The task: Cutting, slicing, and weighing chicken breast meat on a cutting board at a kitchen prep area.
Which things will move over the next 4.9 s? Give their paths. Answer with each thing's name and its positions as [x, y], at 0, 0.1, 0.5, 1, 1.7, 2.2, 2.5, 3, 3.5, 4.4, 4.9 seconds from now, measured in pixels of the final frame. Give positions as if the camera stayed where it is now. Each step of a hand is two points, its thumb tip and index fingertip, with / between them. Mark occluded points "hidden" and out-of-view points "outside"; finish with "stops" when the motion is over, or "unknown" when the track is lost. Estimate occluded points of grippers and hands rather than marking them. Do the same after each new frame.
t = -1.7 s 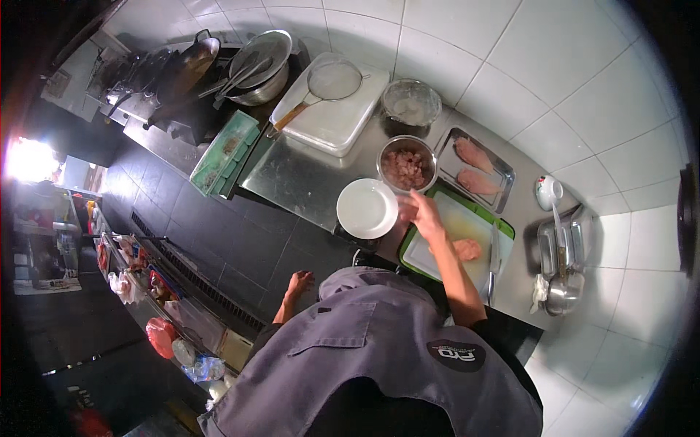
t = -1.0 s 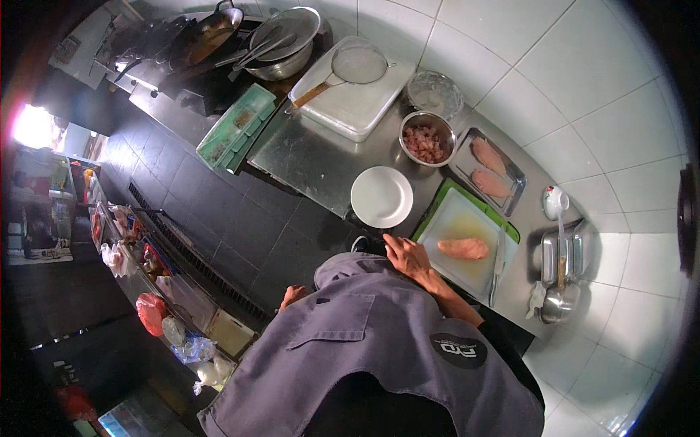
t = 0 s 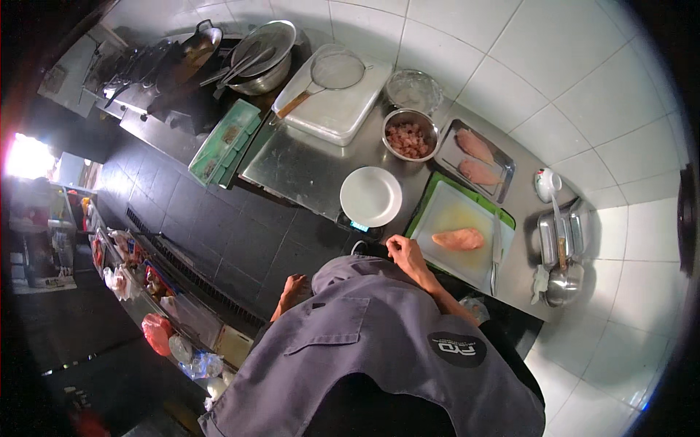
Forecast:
black-handled kitchen knife: [497, 251] [497, 251] [497, 251] [497, 251] [491, 245] [485, 241] [495, 254] [511, 260] stops
raw chicken breast: [459, 239] [459, 239] [459, 239] [459, 239] [459, 239] [459, 239] [457, 234] [452, 235] [392, 196] [360, 193] [360, 193]
left hand: [305, 274]/[307, 278] [303, 279]/[304, 281] [304, 280]/[305, 279] [309, 278]/[308, 280] [415, 225]/[413, 209] [404, 230]/[399, 211] [439, 240]/[440, 225] [449, 239]/[437, 237] [397, 190]/[394, 196] [326, 198]/[326, 199] [355, 176]/[349, 169]
right hand: [387, 241]/[387, 245] [379, 237]/[380, 241] [396, 204]/[394, 214] [485, 254]/[482, 256] [478, 269]/[487, 264] [478, 266]/[486, 259] [484, 270]/[489, 267] [497, 268]/[490, 276] [501, 268]/[494, 273] [495, 273]/[491, 279] [495, 273]/[490, 280]

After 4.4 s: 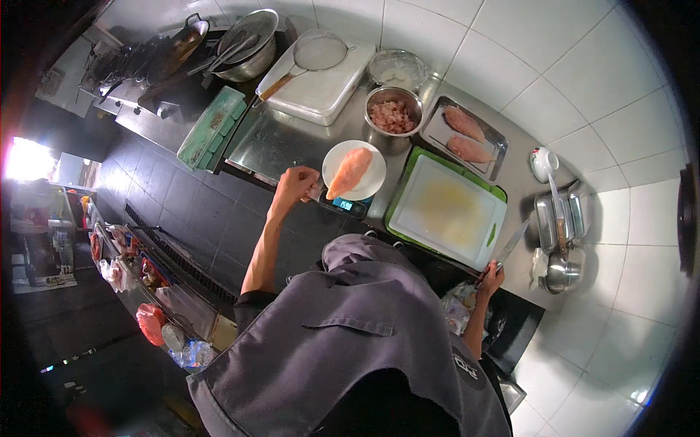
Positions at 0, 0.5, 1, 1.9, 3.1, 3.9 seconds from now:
black-handled kitchen knife: [507, 249] [508, 249] [511, 249] [482, 270] [455, 236] [447, 224]
raw chicken breast: [350, 172] [350, 172] [348, 175] [449, 213] [457, 210] [444, 217]
left hand: [316, 176]/[316, 178] [344, 154]/[340, 148] [358, 172]/[350, 158] [432, 228]/[423, 221] [448, 216]/[454, 207] [464, 209]/[475, 197]
right hand: [494, 260]/[489, 267] [494, 260]/[489, 267] [490, 259]/[485, 267] [459, 287]/[450, 293] [445, 263]/[451, 247] [429, 241]/[433, 227]

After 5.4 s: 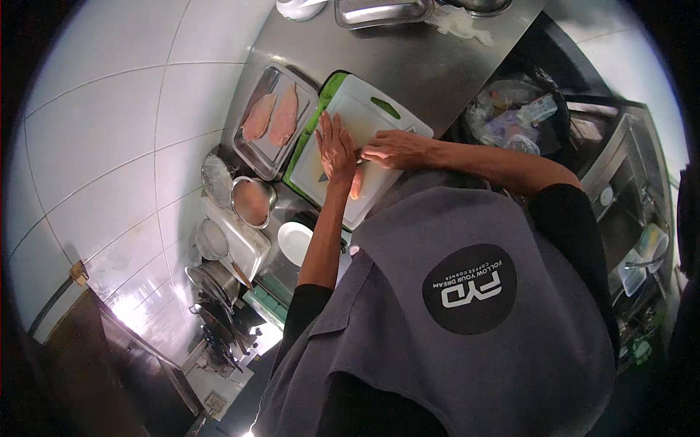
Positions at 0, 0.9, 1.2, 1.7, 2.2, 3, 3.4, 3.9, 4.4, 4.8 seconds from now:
black-handled kitchen knife: [359, 157] [355, 146] [361, 140] [353, 133] [353, 130] [364, 117] [405, 100] [412, 93] [420, 86] [426, 86]
raw chicken breast: [355, 173] [356, 170] [357, 169] [356, 167] [358, 165] [357, 154] [352, 158] [358, 159] [361, 151] [360, 163]
left hand: [345, 130]/[336, 115] [344, 129]/[335, 115] [345, 131]/[337, 116] [343, 128]/[334, 115] [344, 130]/[334, 115] [342, 136]/[330, 122] [329, 155]/[314, 145] [361, 128]/[338, 112] [359, 136]/[352, 127] [358, 156]/[348, 150]
right hand: [374, 159]/[370, 154] [371, 152]/[362, 147] [381, 148]/[372, 140] [370, 142]/[359, 134] [368, 141]/[355, 134] [394, 122]/[377, 114] [438, 125]/[427, 111] [439, 115]/[431, 101] [445, 112]/[438, 97] [453, 112]/[444, 96]

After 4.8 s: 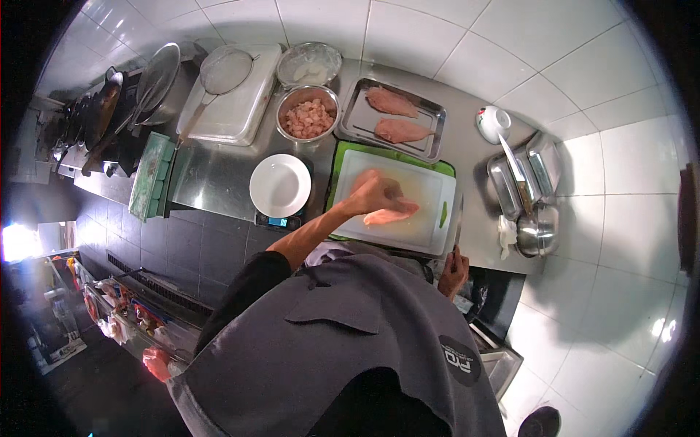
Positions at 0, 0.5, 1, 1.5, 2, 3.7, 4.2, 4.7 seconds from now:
black-handled kitchen knife: [458, 232] [448, 223] [436, 220] [436, 220] [434, 225] [458, 253] [421, 196] [417, 196]
raw chicken breast: [392, 212] [322, 185] [279, 189] [279, 189] [281, 188] [396, 205] [396, 210] [396, 211]
left hand: [398, 208]/[393, 196] [317, 176]/[322, 178] [257, 151]/[256, 147] [267, 173]/[264, 164] [277, 167]/[270, 155] [401, 220]/[411, 202] stops
right hand: [450, 257]/[456, 246] [444, 249]/[449, 240] [433, 248]/[438, 238] [433, 243]/[436, 239] [428, 251]/[434, 242] [443, 275]/[446, 271] [434, 223]/[430, 197] [435, 221]/[423, 194]

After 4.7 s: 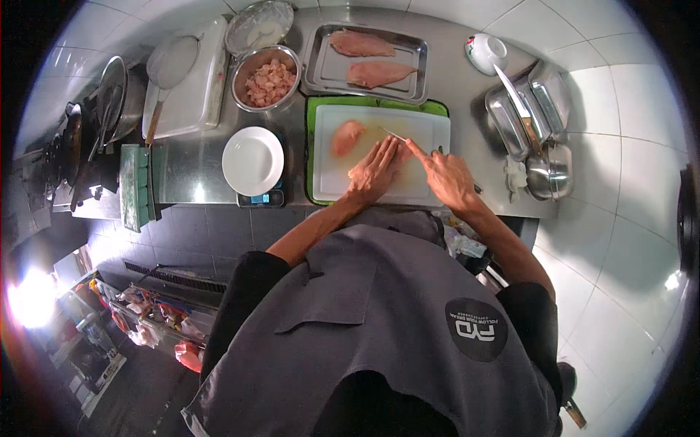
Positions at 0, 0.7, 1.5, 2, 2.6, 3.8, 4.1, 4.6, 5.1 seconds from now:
black-handled kitchen knife: [407, 142] [409, 147] [414, 217] [428, 197] [418, 180] [417, 188] [433, 197] [436, 208] [421, 187]
raw chicken breast: [386, 161] [382, 160] [382, 150] [348, 163] [252, 159] [254, 152] [285, 154] [384, 167] [383, 167]
left hand: [394, 170]/[401, 147] [402, 176]/[402, 146] [390, 154]/[391, 137] [352, 155]/[357, 154] [228, 168]/[235, 184] [255, 149]/[250, 153] [288, 157]/[281, 150] [375, 175]/[367, 163] [347, 186]/[341, 181]
right hand: [431, 168]/[413, 140] [433, 184]/[420, 150] [421, 241]/[426, 212] [426, 224]/[436, 200] [423, 203]/[428, 177] [420, 212]/[430, 188] [429, 223]/[441, 201] [431, 233]/[445, 210] [430, 215]/[435, 190]

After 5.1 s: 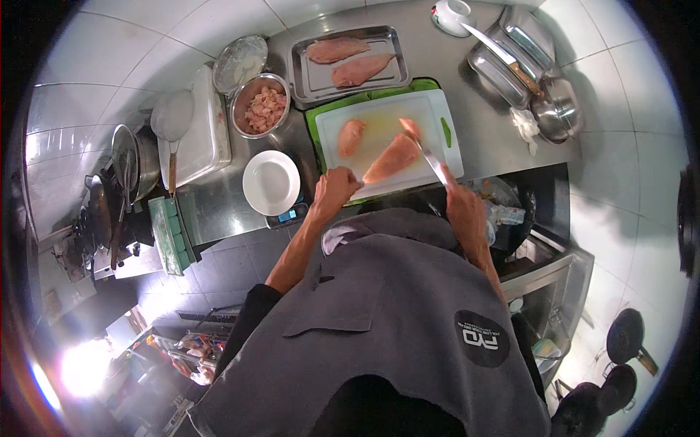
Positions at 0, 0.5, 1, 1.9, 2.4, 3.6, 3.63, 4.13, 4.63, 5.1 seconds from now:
black-handled kitchen knife: [434, 164] [406, 139] [408, 140] [420, 162] [430, 188] [403, 152] [402, 152] [405, 153] [423, 144] [438, 142]
raw chicken breast: [394, 157] [395, 160] [394, 160] [391, 162] [393, 154] [268, 183] [268, 183] [268, 183] [271, 181] [267, 177]
left hand: [365, 184]/[359, 182] [404, 163]/[402, 146] [408, 171]/[405, 148] [408, 173]/[405, 148] [394, 160]/[394, 142] [266, 214]/[273, 226] [265, 213]/[272, 224] [258, 196]/[262, 202] [262, 182]/[254, 183] [273, 169]/[271, 164]
right hand: [451, 190]/[448, 163] [432, 160]/[413, 138] [432, 167]/[415, 142] [439, 203]/[431, 167] [442, 220]/[440, 189] [428, 172]/[416, 150] [428, 172]/[416, 149] [428, 172]/[418, 150] [443, 171]/[439, 146] [454, 169]/[454, 147]

